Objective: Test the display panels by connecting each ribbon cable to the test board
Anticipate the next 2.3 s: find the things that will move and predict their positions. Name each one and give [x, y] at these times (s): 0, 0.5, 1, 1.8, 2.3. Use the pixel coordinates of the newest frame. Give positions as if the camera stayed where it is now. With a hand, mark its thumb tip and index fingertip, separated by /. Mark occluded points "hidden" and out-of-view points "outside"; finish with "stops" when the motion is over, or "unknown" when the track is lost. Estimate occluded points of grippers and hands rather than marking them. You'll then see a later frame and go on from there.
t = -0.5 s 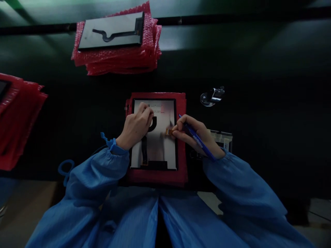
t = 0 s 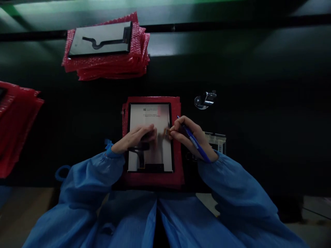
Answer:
blue pen: [193, 139] [191, 141] [188, 143] [185, 143] [183, 145]
left hand: [156, 124]/[149, 140] [154, 126]/[147, 139] [164, 131]/[158, 136] [163, 134]/[162, 138] [165, 136]/[162, 141]
right hand: [169, 132]/[177, 131] [167, 134]/[177, 132] [163, 139]/[173, 136] [161, 140]/[176, 139] [163, 140]/[175, 141]

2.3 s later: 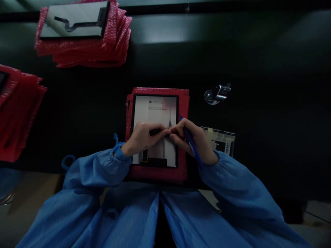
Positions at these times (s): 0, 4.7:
display panel with black ribbon cable: [155, 131] [145, 136]
blue pen: [190, 141] [234, 171]
orange test ribbon cable: [171, 132] [196, 138]
left hand: [171, 130]/[167, 136] [125, 138]/[118, 139]
right hand: [169, 134]/[182, 137] [215, 146]/[220, 137]

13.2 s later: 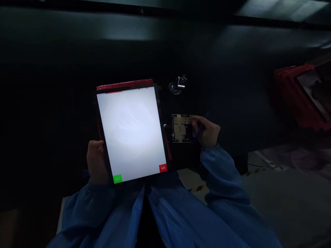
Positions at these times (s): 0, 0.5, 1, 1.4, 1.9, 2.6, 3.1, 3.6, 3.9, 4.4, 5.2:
display panel with black ribbon cable: [132, 134] [135, 137] [106, 83] [130, 133] [131, 133] [131, 133] [131, 133] [131, 133] [131, 133] [131, 133] [116, 140]
red bubble-wrap sleeve: [127, 85] [127, 85] [127, 85] [127, 85] [127, 85] [127, 85] [127, 85] [127, 85] [127, 85] [127, 85] [117, 133]
blue pen: [201, 127] [198, 130] [196, 129] [179, 124] [187, 122] [177, 129] [188, 120] [182, 122] [181, 122] stops
orange test ribbon cable: [167, 126] [167, 126] [165, 117] [163, 108] [162, 126] [155, 127] [165, 117] [162, 121] [161, 121] stops
left hand: [104, 138]/[108, 146] [106, 139]/[115, 146] [91, 141]/[89, 138] [89, 135]/[107, 120] [160, 127]/[162, 125] [156, 129]/[154, 129] [98, 122]/[100, 124] [100, 132]/[102, 135] [101, 131]/[103, 130] [102, 128]/[103, 125] [60, 110]/[62, 117]
right hand: [193, 120]/[189, 118] [192, 119]/[188, 117] [160, 125]/[160, 119] [164, 116]/[160, 116] [164, 130]/[177, 118] [157, 128]/[170, 125] [166, 116]/[179, 116] [162, 117]/[172, 118] [161, 119]/[170, 119] [161, 121]/[168, 121] [160, 121]/[166, 120]

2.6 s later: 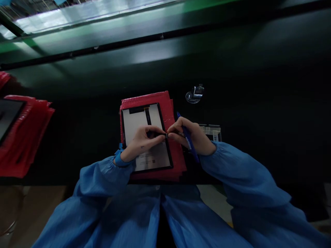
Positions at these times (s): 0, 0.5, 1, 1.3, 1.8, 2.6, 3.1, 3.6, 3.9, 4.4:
display panel with black ribbon cable: [147, 138] [147, 138] [147, 138] [147, 138] [147, 138] [134, 144] [139, 152] [89, 151] [93, 146] [93, 146]
red bubble-wrap sleeve: [151, 136] [151, 136] [151, 136] [151, 136] [151, 136] [135, 138] [139, 144] [92, 145] [94, 138] [94, 138]
blue pen: [188, 137] [200, 129] [194, 130] [193, 131] [193, 133] [191, 132] [190, 130] [193, 127] [191, 147] [169, 163]
orange test ribbon cable: [169, 134] [179, 125] [176, 129] [175, 130] [174, 130] [173, 129] [173, 130] [164, 135] stops
left hand: [167, 136]/[167, 136] [121, 127]/[123, 129] [122, 135]/[124, 138] [123, 135]/[125, 134] [124, 133]/[125, 130] [98, 117]/[99, 123] [107, 147]/[106, 142] [75, 134]/[72, 135] [63, 136]/[63, 130] [132, 146]/[136, 142]
right hand: [167, 135]/[181, 133] [178, 124]/[192, 124] [174, 125]/[183, 126] [173, 127]/[182, 128] [173, 129]/[180, 129] [172, 128]/[178, 128] [171, 127]/[177, 127] [175, 120]/[179, 116] [179, 135]/[175, 131] [144, 154]/[154, 163]

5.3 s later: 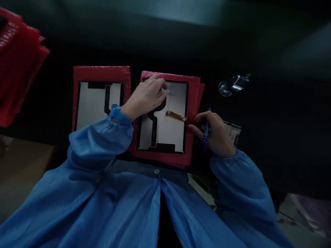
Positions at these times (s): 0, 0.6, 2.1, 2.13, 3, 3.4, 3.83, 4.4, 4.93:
display panel with black ribbon cable: [163, 117] [163, 117] [168, 110] [168, 110] [166, 113] stops
blue pen: [206, 130] [208, 125] [223, 122] [223, 122] [215, 122] [211, 124] [209, 127] [204, 131] [236, 144]
orange test ribbon cable: [179, 118] [180, 116] [192, 115] [192, 115] [193, 114] [191, 115] [190, 117] [186, 123] [193, 114]
left hand: [163, 94]/[165, 90] [174, 88]/[166, 95] [187, 108]/[184, 114] [188, 109]/[186, 114] [187, 114]/[183, 120] [186, 114]/[184, 119] [186, 117]/[183, 121] [186, 123]/[185, 127] [148, 100]/[144, 113]
right hand: [190, 124]/[197, 122] [189, 124]/[200, 119] [196, 113]/[211, 114] [196, 112]/[211, 114] [192, 111]/[207, 114] [190, 112]/[206, 118] [189, 117]/[205, 120] [188, 123]/[199, 126] [224, 118]/[209, 120]

